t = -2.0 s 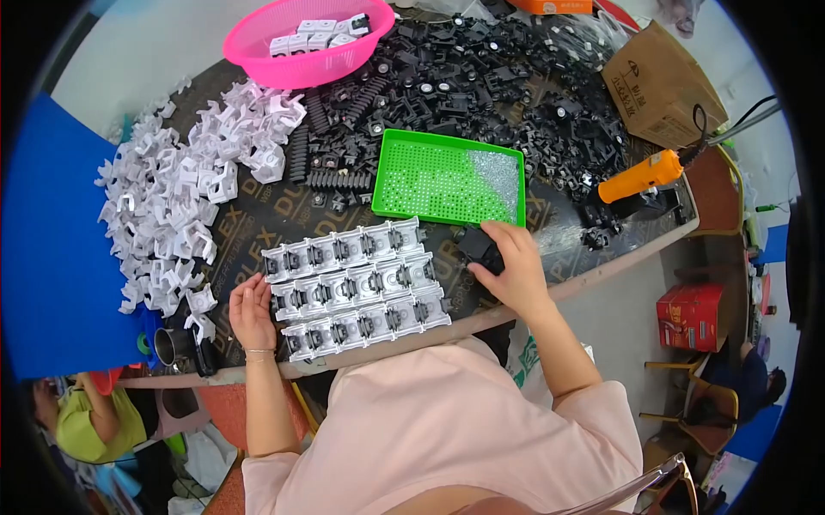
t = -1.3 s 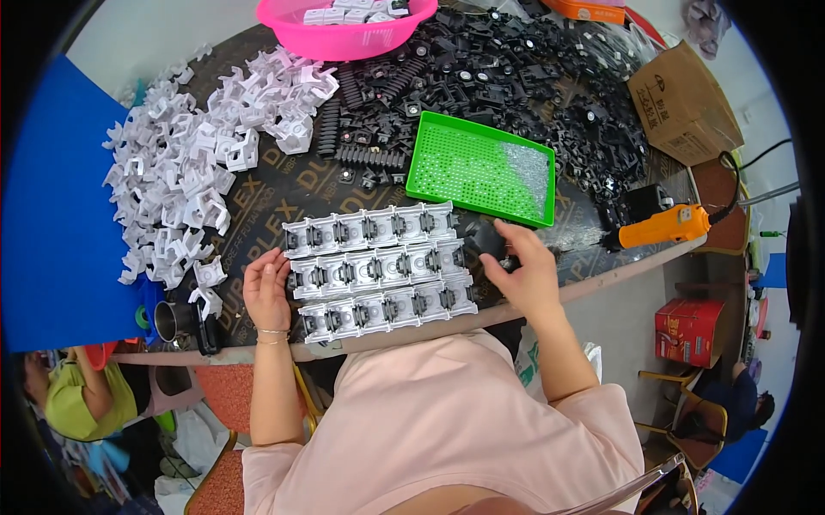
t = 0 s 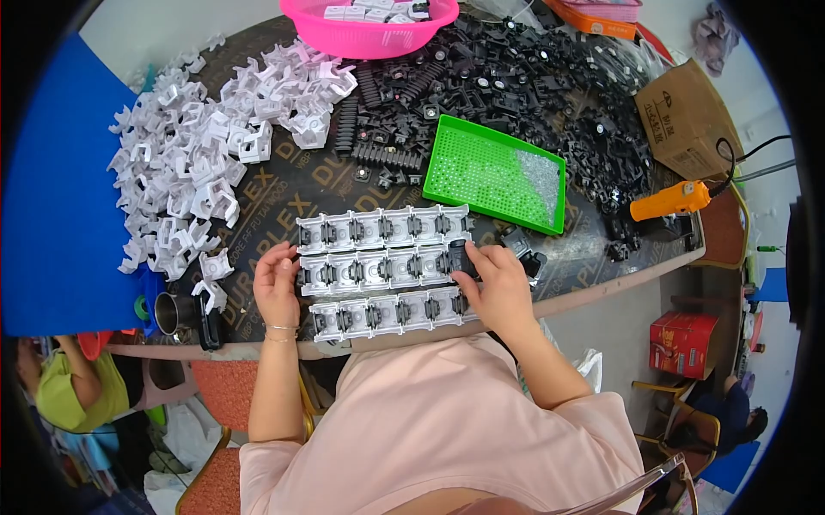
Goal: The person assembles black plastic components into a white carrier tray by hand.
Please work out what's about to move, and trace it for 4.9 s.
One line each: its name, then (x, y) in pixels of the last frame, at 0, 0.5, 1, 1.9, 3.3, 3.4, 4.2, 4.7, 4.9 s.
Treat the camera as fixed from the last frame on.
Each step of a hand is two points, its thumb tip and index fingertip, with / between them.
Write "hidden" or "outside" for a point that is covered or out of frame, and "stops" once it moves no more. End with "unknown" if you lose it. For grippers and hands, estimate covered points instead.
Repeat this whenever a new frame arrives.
white carrier strip: (382, 269) (380, 274) (388, 272) (381, 273) (406, 214) (401, 203) (356, 268) (366, 274) (373, 270)
black plastic wheeled component: (460, 259) (456, 257) (468, 254) (466, 255) (478, 170) (466, 147) (299, 278) (310, 274) (305, 283)
left hand: (285, 260)/(287, 253) (311, 292)/(297, 275) (321, 292)/(304, 266) (310, 322)/(298, 304) (347, 284)/(343, 250) (354, 281)/(349, 247) (443, 263)/(449, 257) (442, 274)/(453, 263) (397, 293)/(406, 267)
right hand: (456, 278)/(470, 248) (483, 272)/(493, 237) (490, 265)/(490, 243) (493, 287)/(498, 267) (470, 191)/(482, 129) (452, 172)/(459, 106) (298, 270)/(304, 276) (328, 266)/(316, 245) (366, 223)/(343, 196)

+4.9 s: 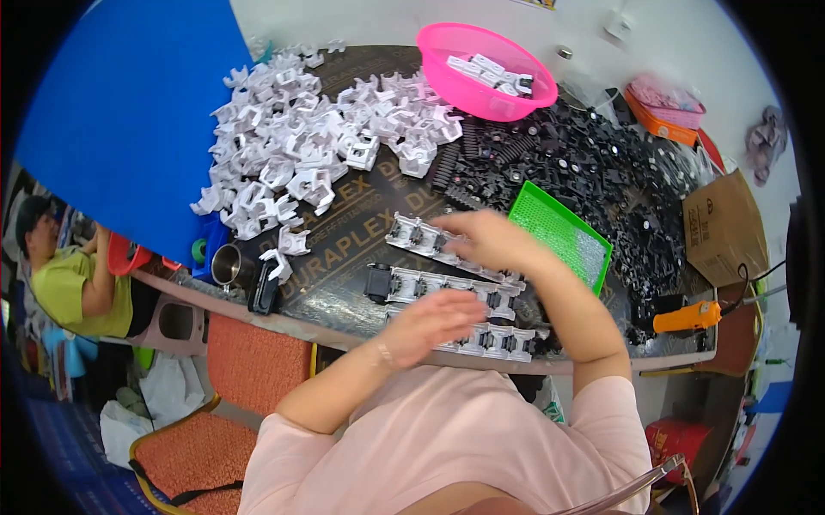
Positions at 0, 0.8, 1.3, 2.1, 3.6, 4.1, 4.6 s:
white carrier strip: (445, 290) (455, 303) (462, 304) stops
black plastic wheeled component: (378, 283) (387, 292) (396, 292) stops
black plastic wheeled component: hidden (563, 174) (542, 169) (425, 247) (429, 296) (423, 299) (422, 298)
left hand: (460, 313)/(471, 297) (402, 302)/(385, 267) (408, 282)/(399, 245) (424, 281)/(420, 228) (399, 284)/(402, 272) (399, 285)/(404, 271) (405, 298)/(392, 259)
right hand: (448, 251)/(434, 223) (557, 187)/(561, 164) (556, 188)/(557, 173) (429, 273)/(435, 230) (431, 317)/(421, 276) (429, 318)/(420, 279) (429, 326)/(414, 275)

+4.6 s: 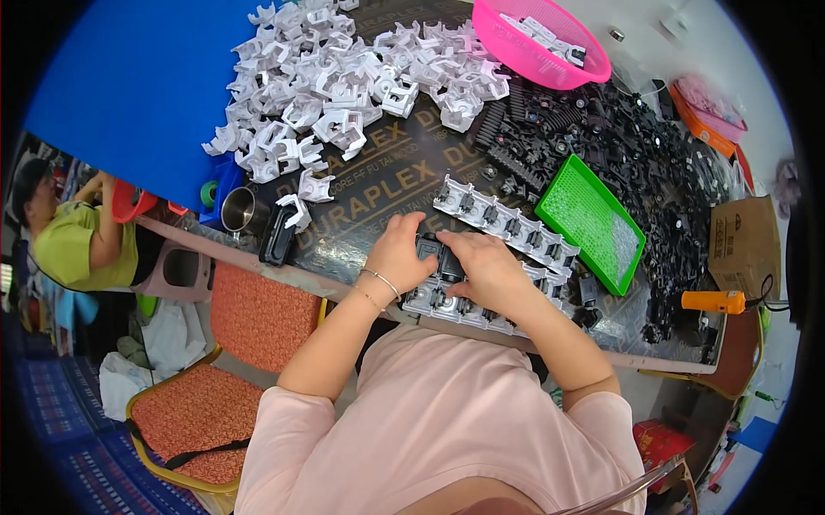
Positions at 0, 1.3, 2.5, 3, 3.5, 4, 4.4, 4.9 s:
black plastic wheeled component: (450, 261) (459, 262) (469, 262) stops
black plastic wheeled component: hidden hidden hidden (614, 170) (602, 149) (465, 263) (476, 270) (480, 264)
left hand: (430, 259)/(420, 216) (387, 230)/(375, 195) (380, 249)/(388, 212) (381, 250)/(387, 217) (404, 248)/(404, 224) (472, 288)/(468, 245) (470, 286)/(479, 261) (448, 240)/(451, 241)
right hand: (454, 292)/(444, 236) (456, 287)/(461, 223) (498, 235)/(513, 183) (612, 179)/(613, 169) (619, 154)/(615, 145) (483, 246)/(475, 246) (482, 253)/(477, 253) (490, 273)/(494, 225)

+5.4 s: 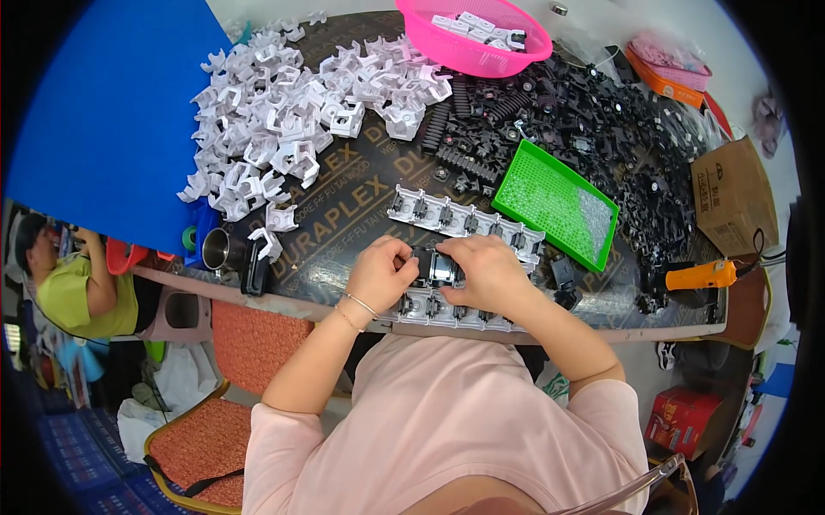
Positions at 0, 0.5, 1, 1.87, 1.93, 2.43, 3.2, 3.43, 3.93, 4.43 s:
black plastic wheeled component: hidden hidden (615, 183) (444, 264) (449, 265) (445, 260) (470, 270) stops
left hand: (413, 262)/(405, 260) (409, 265)/(402, 260) (396, 270)/(387, 254) (430, 258)/(443, 232) (437, 263)/(447, 234) (449, 271)/(442, 239) (441, 268)/(441, 250) (442, 271)/(441, 253) stops
right hand: (448, 291)/(444, 248) (449, 295)/(442, 253) (600, 184)/(611, 171) (460, 306)/(469, 231) (455, 302)/(463, 233) (457, 292)/(454, 246) (475, 297)/(481, 249) stops

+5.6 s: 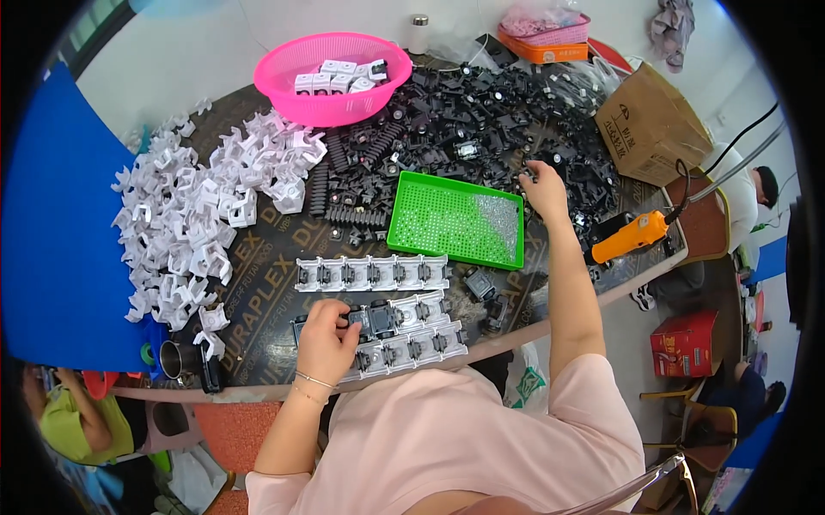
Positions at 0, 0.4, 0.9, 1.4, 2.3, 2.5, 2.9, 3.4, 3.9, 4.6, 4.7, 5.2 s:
black plastic wheeled component: (527, 174) (504, 163) (398, 296) (392, 311) (417, 293) (413, 311) (413, 311) (408, 313) stops
left hand: (354, 327)/(346, 312) (341, 330)/(328, 317) (382, 305)/(384, 282) (386, 324)/(366, 298) (380, 324)/(364, 294) (386, 340)/(372, 302) (385, 341)/(375, 306) (386, 341)/(375, 307) (392, 340)/(382, 306) (385, 340)/(376, 305) (384, 342)/(376, 309) (385, 344)/(375, 312)
right hand: (516, 177)/(524, 165) (503, 166)/(507, 157) (427, 329)/(422, 332) (400, 355)/(387, 278) (425, 320)/(414, 271) (426, 333)/(409, 288) (427, 335)/(408, 291) (418, 333)/(407, 286) (442, 278)/(414, 282) (461, 163)/(464, 154) (447, 159)/(451, 148) (440, 166)/(430, 152)

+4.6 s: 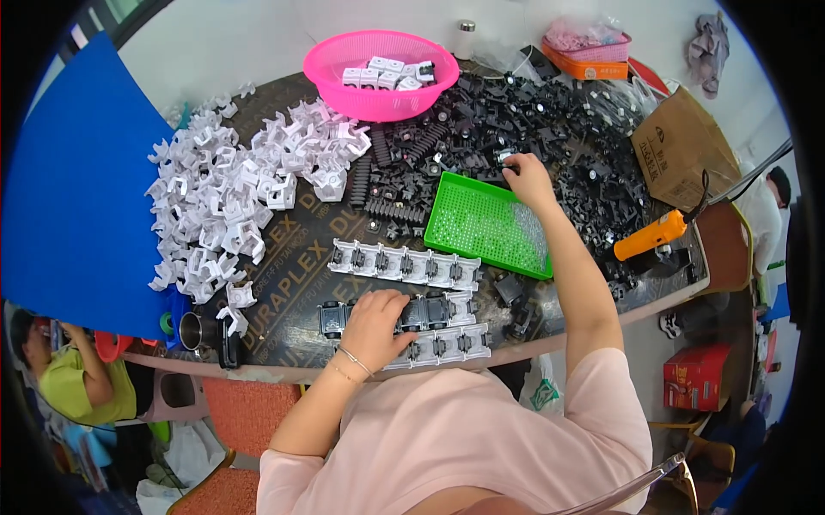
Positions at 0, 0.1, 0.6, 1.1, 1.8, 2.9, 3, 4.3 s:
black plastic wheeled component: hidden hidden (473, 163) (444, 277) (413, 279) (415, 289) (418, 290) (422, 291)
left hand: (411, 336)/(406, 299) (410, 338)/(406, 304) (410, 339)/(404, 307) (414, 285)/(423, 259) (400, 293)/(385, 276) (390, 296)/(396, 290) (393, 296)/(400, 294) (394, 297)/(403, 295)
right hand: (501, 171)/(504, 162) (487, 165)/(492, 156) (480, 171)/(471, 157) (463, 275)/(451, 266) (492, 295)/(481, 291) (495, 300)/(482, 295) (496, 307)/(484, 301) (475, 323)/(475, 312)

